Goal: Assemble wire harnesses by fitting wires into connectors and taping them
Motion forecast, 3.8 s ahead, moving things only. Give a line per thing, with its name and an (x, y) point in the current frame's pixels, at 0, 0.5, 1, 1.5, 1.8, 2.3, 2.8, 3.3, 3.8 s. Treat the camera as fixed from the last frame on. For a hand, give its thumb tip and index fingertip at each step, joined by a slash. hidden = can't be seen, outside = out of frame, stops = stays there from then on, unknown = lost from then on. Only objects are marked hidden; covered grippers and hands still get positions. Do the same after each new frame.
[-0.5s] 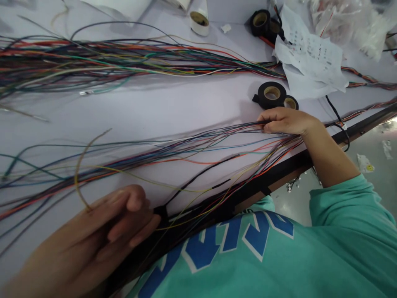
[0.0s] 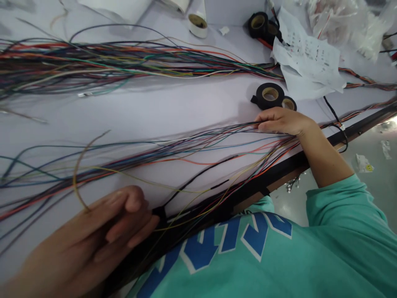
thin bundle of multicolored wires: (174, 146) (168, 148) (194, 136) (202, 124) (193, 109) (208, 95) (207, 101) (317, 108) (345, 96)
single yellow wire: (127, 175) (123, 179) (166, 188) (189, 162) (175, 159) (174, 151) (183, 156) (189, 156) (168, 148)
left hand: (137, 194)/(120, 217) (134, 195)/(129, 209) (183, 155)/(183, 137) (198, 131)/(199, 126) (174, 128)/(177, 127) (152, 133)/(160, 129) (155, 128)/(159, 131) (149, 130)/(152, 123) (109, 116)/(136, 123)
right hand: (257, 130)/(257, 133) (246, 130)/(254, 135) (218, 135)/(219, 140) (216, 131)/(201, 119) (217, 110)/(216, 91) (268, 74)/(292, 58) (280, 109)/(299, 91) (351, 61)/(360, 80) outside

